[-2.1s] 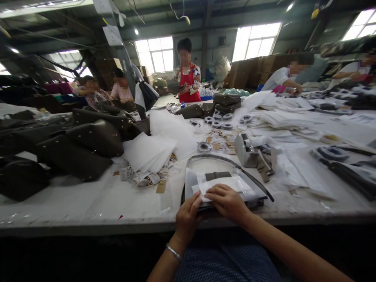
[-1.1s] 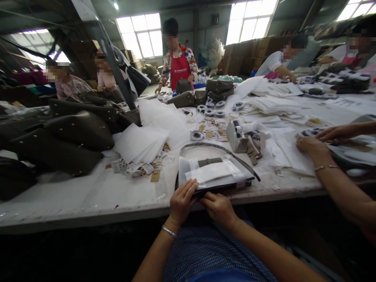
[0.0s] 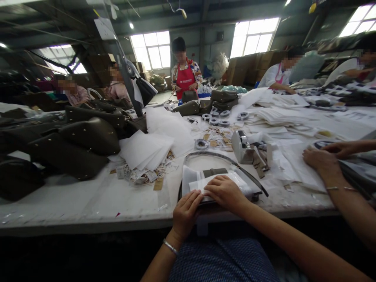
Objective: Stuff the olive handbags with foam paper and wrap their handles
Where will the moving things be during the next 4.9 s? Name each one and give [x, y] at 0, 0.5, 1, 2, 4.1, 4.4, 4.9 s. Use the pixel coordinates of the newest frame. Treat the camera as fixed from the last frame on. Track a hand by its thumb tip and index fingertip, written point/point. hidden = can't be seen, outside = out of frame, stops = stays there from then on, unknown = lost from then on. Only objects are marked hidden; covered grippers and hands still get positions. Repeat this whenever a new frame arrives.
strip of clear tape: [203, 200] [200, 187] [202, 209] [207, 236] hidden hidden hidden
left hand: [203, 207]/[203, 195] [202, 207]/[203, 196] [203, 207]/[204, 196] [194, 205]/[205, 195] [189, 208]/[204, 192] stops
right hand: [205, 191]/[205, 190] [195, 176]/[199, 180] [215, 206]/[206, 201] [215, 239]/[207, 242] unknown

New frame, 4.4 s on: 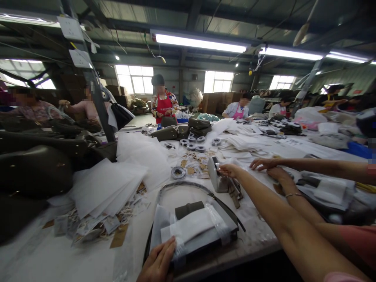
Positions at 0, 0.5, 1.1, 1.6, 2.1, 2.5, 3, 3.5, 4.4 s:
strip of clear tape: hidden [230, 180] [234, 183] [200, 234] [180, 241] [181, 235] [178, 229] [177, 216] hidden
left hand: [159, 271]/[178, 241] [160, 269]/[177, 242] [160, 270]/[177, 242] [161, 270]/[177, 242] [166, 265]/[177, 243] [169, 262]/[179, 250] [164, 267]/[179, 245] [163, 271]/[179, 246] [165, 272]/[178, 247]
right hand: [219, 158]/[219, 160] [227, 185]/[228, 190] [238, 185]/[236, 188] [204, 240]/[207, 236] [179, 235]/[178, 232] [178, 233]/[176, 230] [172, 225]/[172, 219] [170, 201]/[173, 198] [166, 212]/[173, 213]

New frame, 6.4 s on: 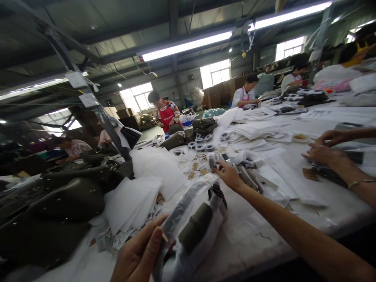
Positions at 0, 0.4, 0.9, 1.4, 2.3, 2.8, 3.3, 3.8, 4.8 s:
olive handbag wrapped in foam paper: [194, 231] outside outside [209, 269] [222, 233] [209, 262] [234, 245] [228, 245] [229, 260]
coiled strap in white wrap: [214, 161] [213, 230] [187, 216] [181, 216] [191, 202] [192, 207] [201, 209] [201, 219] [200, 228]
strip of clear tape: hidden hidden hidden hidden [260, 169] [214, 221] [208, 208] [207, 211] [206, 217]
left hand: [163, 226]/[169, 216] [182, 219]/[183, 210] [183, 216]/[177, 198] [174, 209]/[177, 206] [187, 194]/[186, 194] [187, 197]/[189, 202] [197, 209]/[196, 199] [198, 210]/[188, 184] [205, 221]/[202, 213]
right hand: [214, 169]/[214, 167] [223, 220]/[215, 225] [190, 230]/[182, 209] [240, 190]/[234, 190] [262, 169]/[263, 172] [233, 232]/[231, 235] [205, 228]/[201, 223] [212, 219]/[198, 217] [214, 219]/[204, 210]

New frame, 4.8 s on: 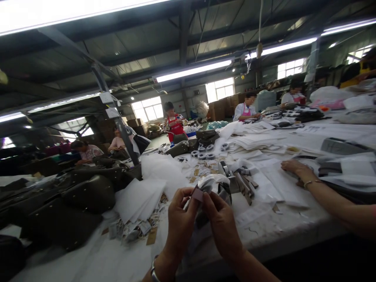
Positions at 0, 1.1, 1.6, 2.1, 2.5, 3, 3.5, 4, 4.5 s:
olive handbag wrapped in foam paper: [209, 211] [203, 201] [207, 205] [210, 211] [206, 213] [204, 201] [203, 201] [204, 207] [203, 215]
coiled strap in white wrap: [194, 201] hidden hidden [191, 203] [184, 203] [181, 201] [179, 203] [181, 201] [182, 201]
strip of clear tape: hidden hidden hidden hidden hidden hidden hidden [234, 187] [219, 197]
left hand: [197, 195]/[196, 193] [197, 212]/[196, 196] unknown

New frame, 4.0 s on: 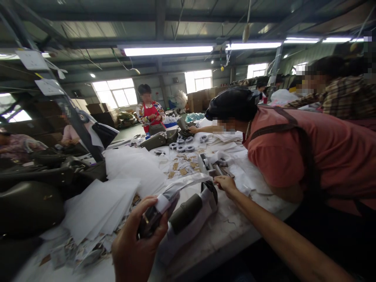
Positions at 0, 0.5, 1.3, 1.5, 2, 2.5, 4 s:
olive handbag wrapped in foam paper: [187, 218] [185, 229] [186, 237] [188, 239] [191, 238] [194, 233] [202, 231]
coiled strap in white wrap: [156, 215] [158, 214] [156, 220] [160, 223] [161, 229] [160, 231] [172, 248]
strip of clear tape: [214, 180] [204, 200] [165, 209] [169, 211] [170, 216] [169, 216] hidden
left hand: [160, 211]/[152, 201] [162, 212]/[154, 200] [162, 220]/[155, 206] [165, 224]/[159, 211] [166, 235]/[163, 216] [166, 234]/[160, 215] [173, 243]/[172, 230]
right hand: [215, 176]/[215, 179] [207, 200]/[204, 196] [169, 219]/[168, 227] [171, 225]/[169, 229] [174, 227]/[170, 228] [169, 222]/[166, 226] [177, 228]/[166, 223]

